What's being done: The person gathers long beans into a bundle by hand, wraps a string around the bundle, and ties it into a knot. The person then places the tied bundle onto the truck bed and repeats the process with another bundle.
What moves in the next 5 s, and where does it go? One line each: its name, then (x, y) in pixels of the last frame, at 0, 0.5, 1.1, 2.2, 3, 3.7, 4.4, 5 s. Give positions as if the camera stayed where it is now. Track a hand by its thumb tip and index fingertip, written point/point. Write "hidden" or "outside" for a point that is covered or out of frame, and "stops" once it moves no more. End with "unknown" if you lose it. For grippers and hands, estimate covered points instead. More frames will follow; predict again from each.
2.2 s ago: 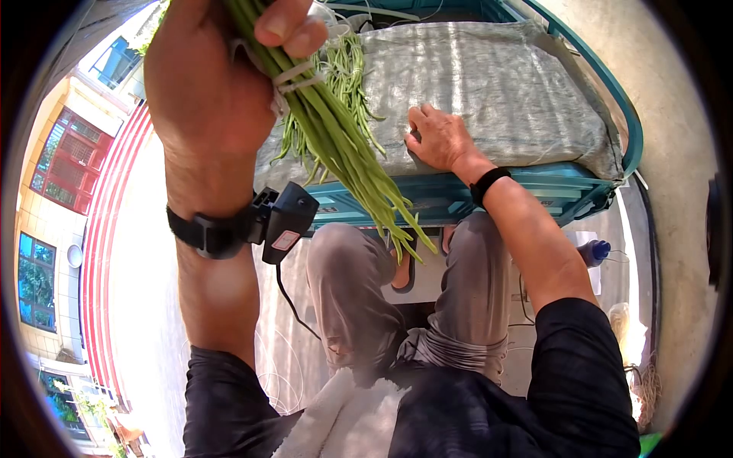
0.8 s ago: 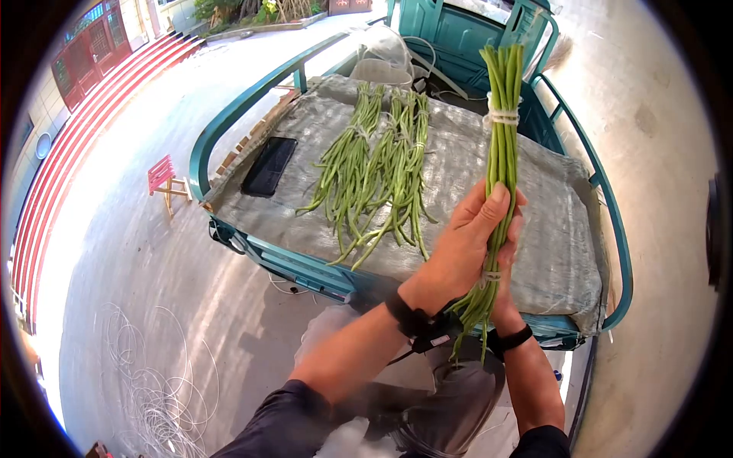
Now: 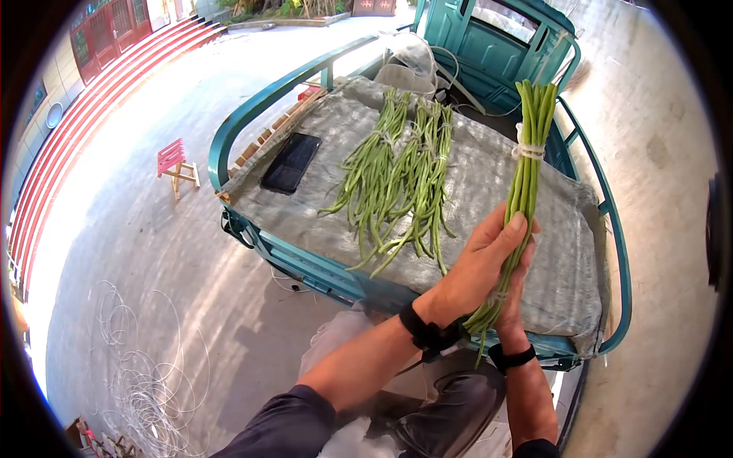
slim tied bundle of long beans: (519, 218) (519, 218) (509, 212) (502, 233) (535, 227) (544, 139) (425, 117) (415, 134)
left hand: (517, 215)/(536, 226) (517, 218)/(536, 228) (506, 209)/(528, 228) (514, 235)/(512, 252) (525, 231)/(525, 230) (411, 44)/(408, 55) (377, 68)/(368, 71) (367, 98)/(366, 97)
right hand: (481, 264)/(493, 239) (486, 262)/(500, 232) (467, 270)/(486, 238) (526, 214)/(505, 213) (562, 222)/(527, 221) (503, 257)/(500, 259) (486, 281)/(490, 270) (484, 287)/(489, 276)

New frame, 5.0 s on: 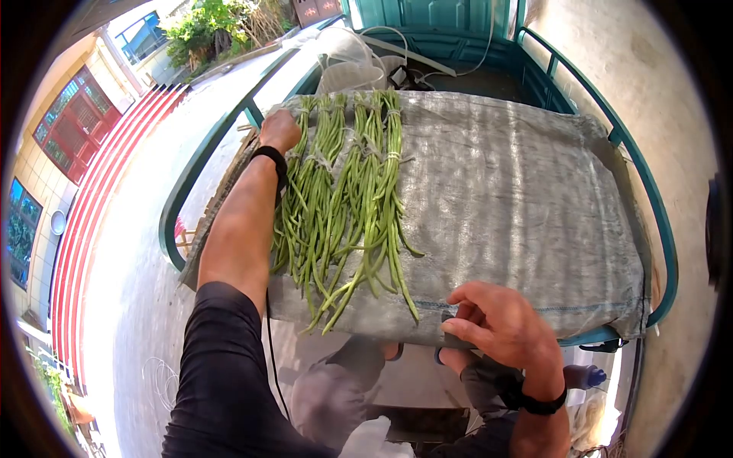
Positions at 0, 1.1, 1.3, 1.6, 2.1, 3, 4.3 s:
slim tied bundle of long beans: (291, 172) (274, 196) stops
thick bundle of long beans: (353, 177) (353, 177) (353, 177) (351, 161) (333, 130) (605, 335) (434, 271)
white string: hidden hidden hidden hidden (326, 101) (554, 419) (426, 321)
white string: hidden hidden hidden hidden hidden (663, 276) (432, 187)
left hand: (290, 124)/(291, 122) (372, 140)/(357, 143) (375, 137)/(367, 139) (361, 120)/(362, 123) (344, 112)/(325, 100) (531, 449)/(542, 391) (422, 230)/(459, 232)
right hand: (455, 327)/(463, 308) (463, 326)/(474, 306) (462, 326)/(474, 306) (461, 324)/(473, 304) (466, 306)/(465, 287) (668, 306)/(647, 271) (503, 280)/(505, 261)

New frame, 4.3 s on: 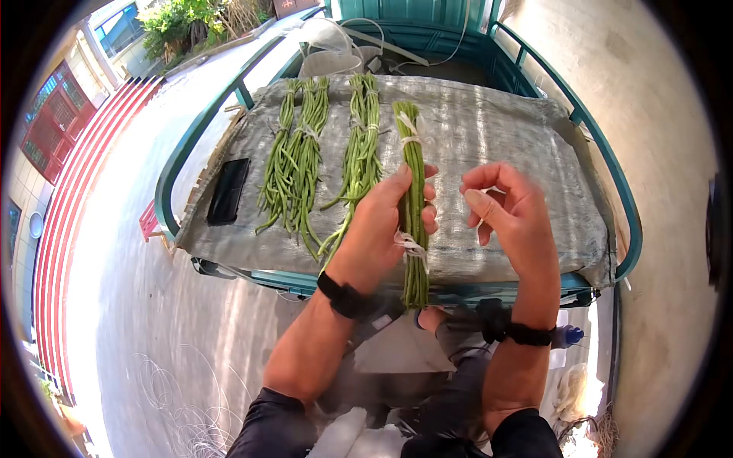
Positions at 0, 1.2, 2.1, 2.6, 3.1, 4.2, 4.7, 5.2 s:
thick bundle of long beans: (413, 200) (392, 212) (388, 214) stops
white string: (410, 245) (397, 255) (406, 240) (405, 231) (396, 239) (395, 242) stops
white string: (409, 135) (380, 152) (370, 144) (368, 138) (352, 134) (352, 138) stops
left hand: (403, 166)/(432, 171) (381, 176)/(399, 182) (369, 170)/(397, 172) (365, 167)/(396, 166) (351, 164)/(381, 159) (352, 166)/(381, 163) (361, 167)/(388, 165) (359, 168)/(386, 165)
right hand: (469, 193)/(469, 183) (416, 226)/(422, 226) (424, 246)/(429, 233) (420, 230)/(430, 229) (436, 218)/(442, 215) (415, 252)/(422, 240) (411, 249)/(422, 240) (408, 251)/(417, 240)

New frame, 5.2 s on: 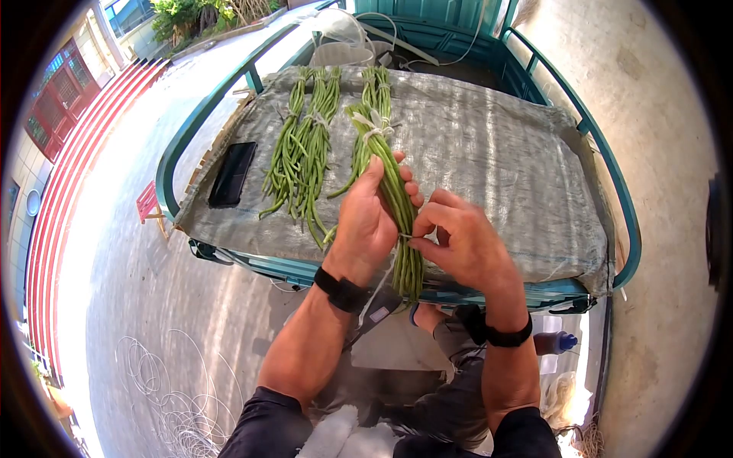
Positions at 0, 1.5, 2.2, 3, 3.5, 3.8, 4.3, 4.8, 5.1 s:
thick bundle of long beans: (396, 203) (455, 221) (453, 223) (451, 223) (443, 223) (442, 222) (437, 217) (445, 217) (456, 207)
white string: (373, 127) (485, 184) (515, 177) (475, 202) (525, 164) (554, 188) (581, 215) (590, 252) (586, 250)
left hand: (374, 157)/(401, 157) (464, 195)/(477, 217) (462, 192)/(478, 214) (474, 213)/(473, 218) (457, 202)/(469, 205) (454, 197)/(465, 201) (447, 188)/(459, 192) (460, 186)/(472, 191) (470, 190)/(483, 190)
right hand: (419, 244)/(429, 233) (489, 177)/(495, 185) (551, 168)/(537, 172) (476, 201)/(487, 200) (545, 169)/(544, 178) (550, 182)/(549, 179) (606, 203)/(602, 193) (619, 237)/(626, 225) (578, 188)/(568, 189)

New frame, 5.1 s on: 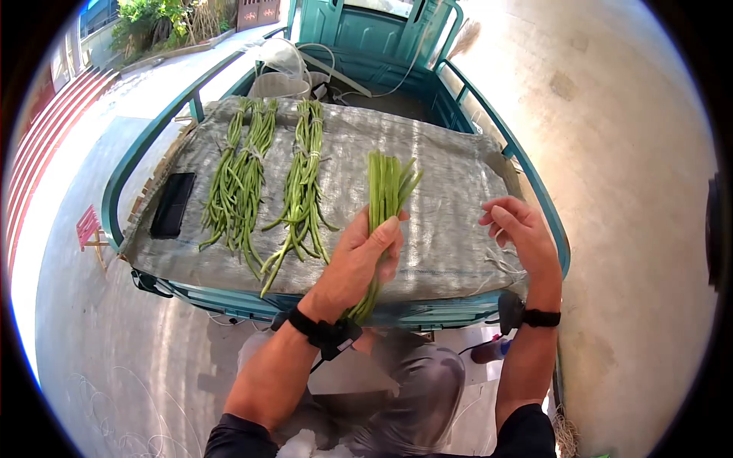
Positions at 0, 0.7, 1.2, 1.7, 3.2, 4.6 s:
thick bundle of long beans: (380, 235) (376, 227) (389, 239) (416, 240) (457, 246) (533, 238)
left hand: (393, 218)/(405, 218) (390, 228)/(390, 227) (410, 244)/(404, 255) (403, 246)/(411, 250) (393, 300)/(406, 280) (397, 283)/(394, 269)
right hand: (496, 209)/(487, 210) (384, 197)/(366, 200) (395, 203)/(375, 214) (457, 181)/(435, 187) (542, 178)/(524, 177) (563, 161)/(558, 170)

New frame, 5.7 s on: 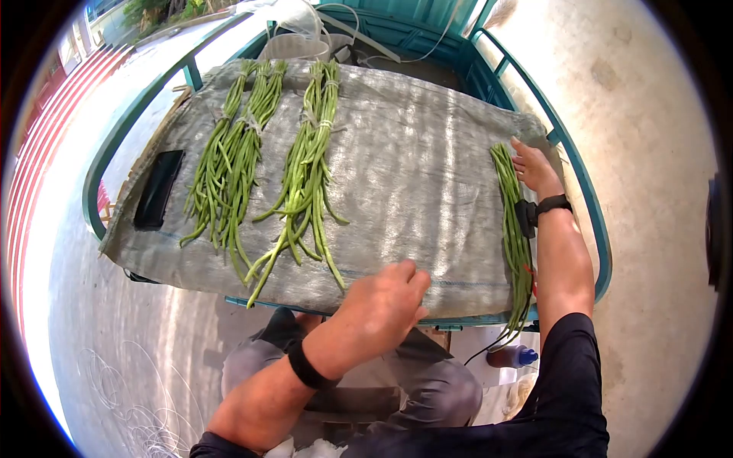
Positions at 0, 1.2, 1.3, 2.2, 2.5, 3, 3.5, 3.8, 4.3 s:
splayed tied bundle of long beans: (242, 151) (242, 151) (242, 151) (242, 151) (242, 151) (242, 151) (242, 151) (242, 151) (285, 126)
left hand: (419, 310)/(422, 288) (419, 307)/(416, 287) (419, 305)/(415, 286) (399, 231)/(396, 215) (361, 114)/(351, 103) (306, 102)/(296, 101) (316, 109)/(301, 113) (321, 101)/(314, 106) (303, 56)/(305, 62)

